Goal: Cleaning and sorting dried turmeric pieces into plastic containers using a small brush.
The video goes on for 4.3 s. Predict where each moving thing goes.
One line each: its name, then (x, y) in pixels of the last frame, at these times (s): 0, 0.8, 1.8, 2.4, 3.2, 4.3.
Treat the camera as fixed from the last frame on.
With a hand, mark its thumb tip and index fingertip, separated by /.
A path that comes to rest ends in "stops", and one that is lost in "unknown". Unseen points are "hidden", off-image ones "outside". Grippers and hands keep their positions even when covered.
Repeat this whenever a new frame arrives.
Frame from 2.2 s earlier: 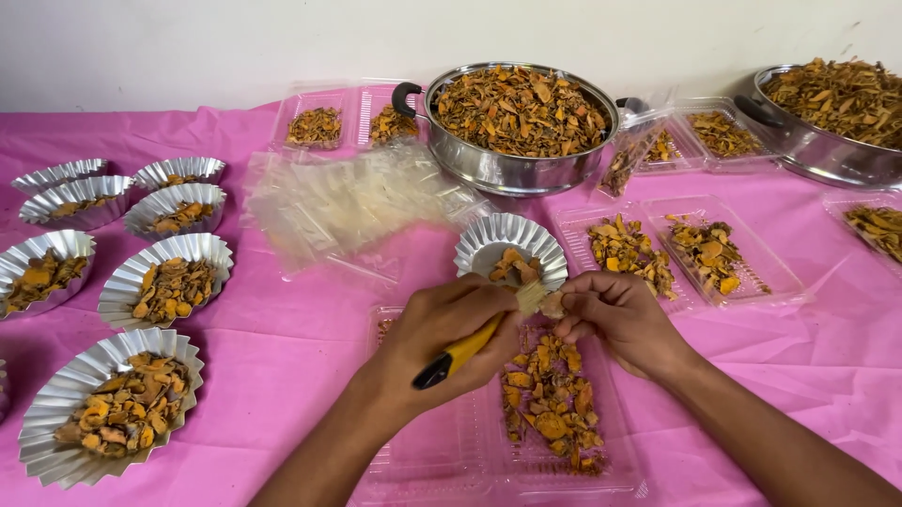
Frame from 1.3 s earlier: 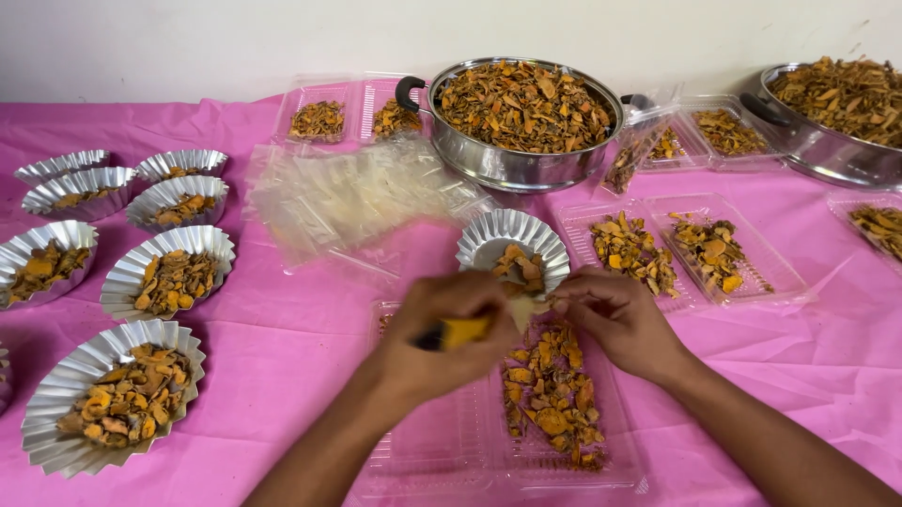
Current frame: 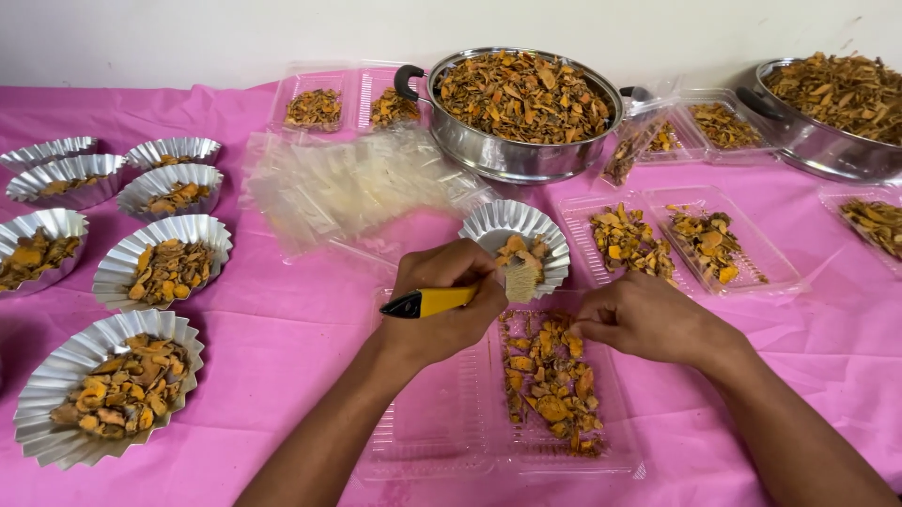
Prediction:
small brush with yellow and black handle: (458, 297) (509, 334) (488, 302) (465, 283) (474, 298) (511, 311)
dried turmeric piece: hidden hidden hidden hidden (558, 322) (545, 294)
left hand: (491, 277)/(489, 287) (529, 310)/(527, 321) (518, 294)/(509, 306) (503, 276)/(504, 279) (512, 293)/(508, 300) (523, 312)/(517, 314)
right hand: (570, 328)/(584, 331) (563, 307)/(555, 304) (572, 300)/(559, 293) (567, 281)/(562, 249) (570, 325)/(562, 323) (563, 302)/(555, 284)

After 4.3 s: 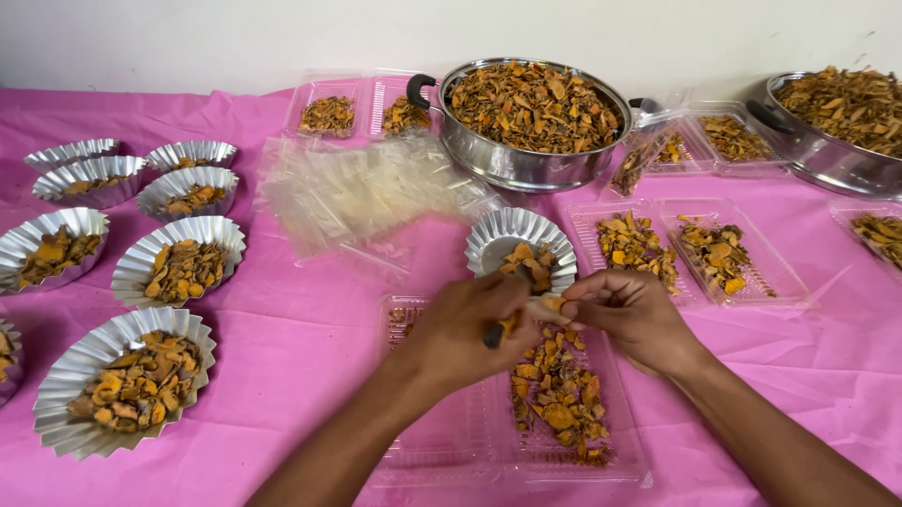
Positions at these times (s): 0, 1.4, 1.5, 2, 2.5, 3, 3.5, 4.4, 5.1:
small brush with yellow and black handle: (519, 318) (472, 302) (479, 306) (477, 320) (523, 343) (495, 325) (472, 285) (478, 295) (528, 353)
dried turmeric piece: hidden hidden hidden (554, 342) (575, 307) (563, 299) (576, 308) hidden hidden
left hand: (530, 320)/(524, 322) (509, 284)/(508, 293) (515, 290)/(510, 298) (520, 302)/(512, 312) (543, 318)/(546, 333) (525, 310)/(519, 320) (510, 280)/(511, 284) (513, 288)/(518, 288) (551, 336)/(553, 344)
right hand: (570, 311)/(563, 293) (581, 399)/(569, 390) (570, 421)/(559, 403) (564, 344)/(553, 349) (578, 308)/(569, 306) (578, 308)/(568, 305) (583, 311)/(572, 308) (608, 392)/(608, 386) (578, 337)/(571, 344)

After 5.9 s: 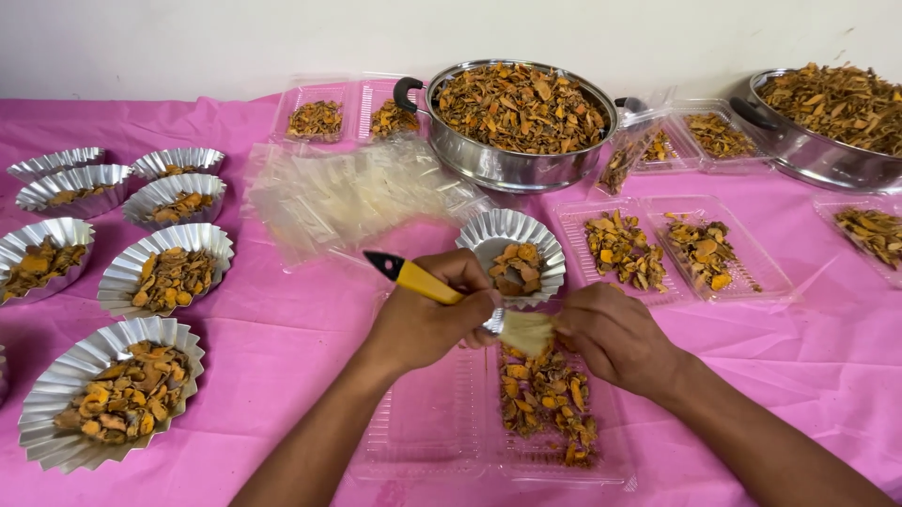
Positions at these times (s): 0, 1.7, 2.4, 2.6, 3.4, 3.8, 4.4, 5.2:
small brush with yellow and black handle: (459, 300) (430, 279) (449, 301) (446, 298) (483, 339) (477, 336) (482, 351) (490, 354)
left hand: (493, 300)/(490, 307) (473, 277)/(476, 274) (467, 316)/(457, 322) (464, 315)/(456, 320) (504, 348)/(488, 355) (502, 345)/(482, 356) (507, 349)/(479, 356) (515, 355)/(498, 357)

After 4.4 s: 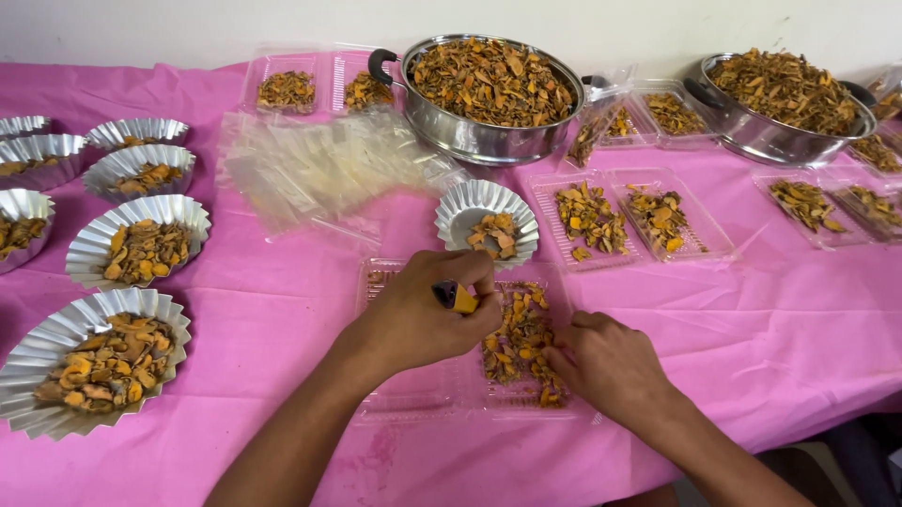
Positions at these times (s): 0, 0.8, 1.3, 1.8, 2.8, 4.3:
small brush with yellow and black handle: (468, 303) (475, 306) (465, 279) (458, 274) (445, 257) (444, 269)
dried turmeric piece: hidden hidden (524, 260) (529, 261) (519, 241) hidden
left hand: (490, 301)/(466, 306) (498, 305)/(482, 308) (504, 263)/(502, 262) (495, 270)/(499, 265) (475, 262)/(482, 247) (479, 265)/(489, 256)
right hand: (550, 349)/(568, 352) (554, 341)/(563, 347) (529, 272)/(521, 267) (531, 264)/(523, 262) (528, 248)/(523, 247) (501, 295)/(489, 307)

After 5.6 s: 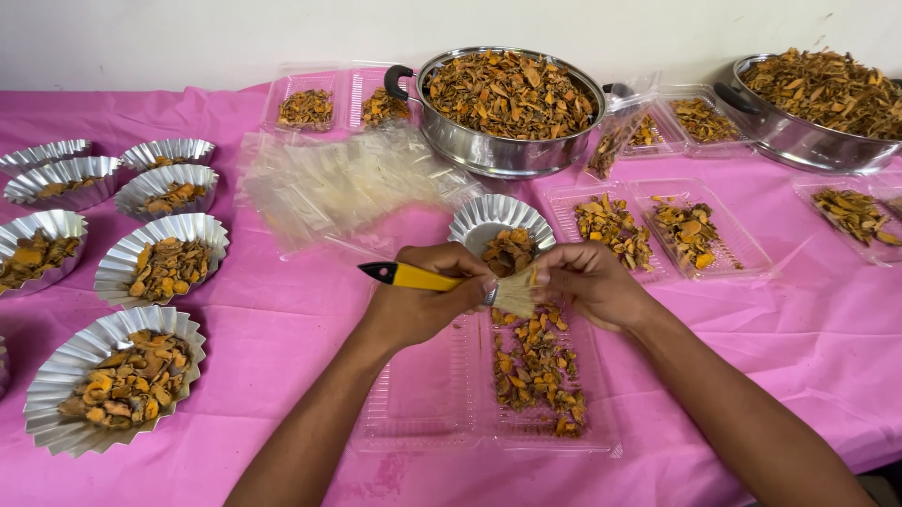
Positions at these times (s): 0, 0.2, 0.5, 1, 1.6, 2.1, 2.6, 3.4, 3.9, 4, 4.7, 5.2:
small brush with yellow and black handle: (447, 283) (435, 274) (440, 279) (446, 291) (478, 307) (459, 302) (459, 306) (448, 281) (443, 281) (444, 284) (445, 290) (468, 305)
dried turmeric piece: (536, 279) (525, 260) hidden hidden hidden hidden hidden hidden hidden hidden hidden hidden
dried turmeric piece: hidden hidden hidden hidden hidden hidden (521, 293) (531, 278) hidden hidden hidden hidden
left hand: (486, 282)/(490, 273) (473, 272)/(479, 266) (475, 276)/(479, 276) (482, 278)/(477, 286) (496, 293)/(489, 304) (486, 285)/(478, 297) (484, 288)/(475, 302) (489, 272)/(490, 276) (476, 273)/(476, 277) (477, 274)/(478, 280) (480, 279)/(474, 287) (490, 283)/(492, 291)
right hand: (537, 272)/(528, 269) (536, 259)/(527, 238) (513, 308)/(513, 307) (510, 299)/(505, 294) (522, 284)/(512, 279) (529, 303)/(535, 306) (527, 292)/(522, 297) (533, 274)/(523, 277) (539, 310)/(529, 317) (533, 326)/(526, 327) (530, 303)/(522, 301) (514, 300)/(510, 296)

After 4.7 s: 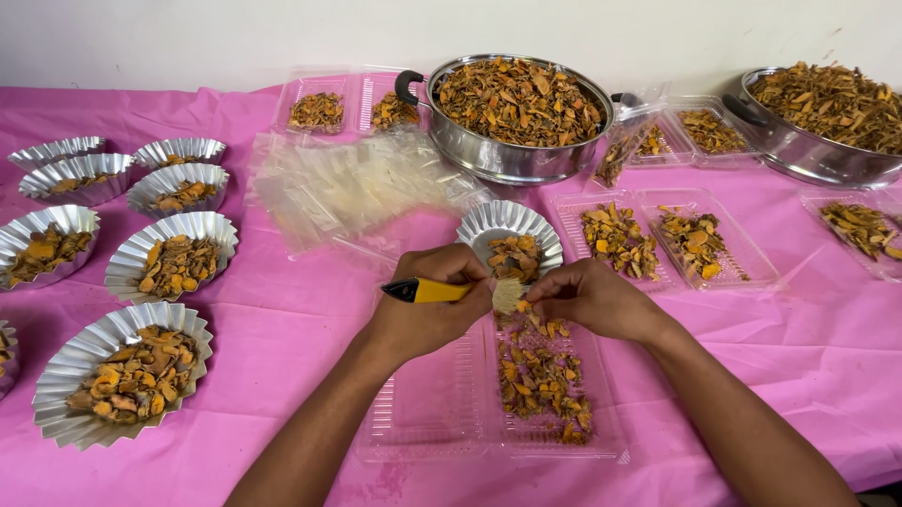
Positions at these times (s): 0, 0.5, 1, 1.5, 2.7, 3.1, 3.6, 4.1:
small brush with yellow and black handle: (452, 293) (475, 308) (469, 314) (486, 315) (444, 280) (450, 293) (452, 295) (454, 300)
left hand: (487, 282)/(482, 291) (498, 287)/(499, 294) (502, 281)/(502, 289) (509, 292)/(511, 300) (476, 268)/(478, 271) (484, 277)/(483, 286) stops
right hand: (535, 309)/(527, 306) (520, 305)/(516, 301) (527, 285)/(526, 279) (523, 283)/(518, 271) (537, 306)/(530, 311) (533, 380)/(500, 357) (518, 375)/(495, 364) (515, 355)/(502, 358)

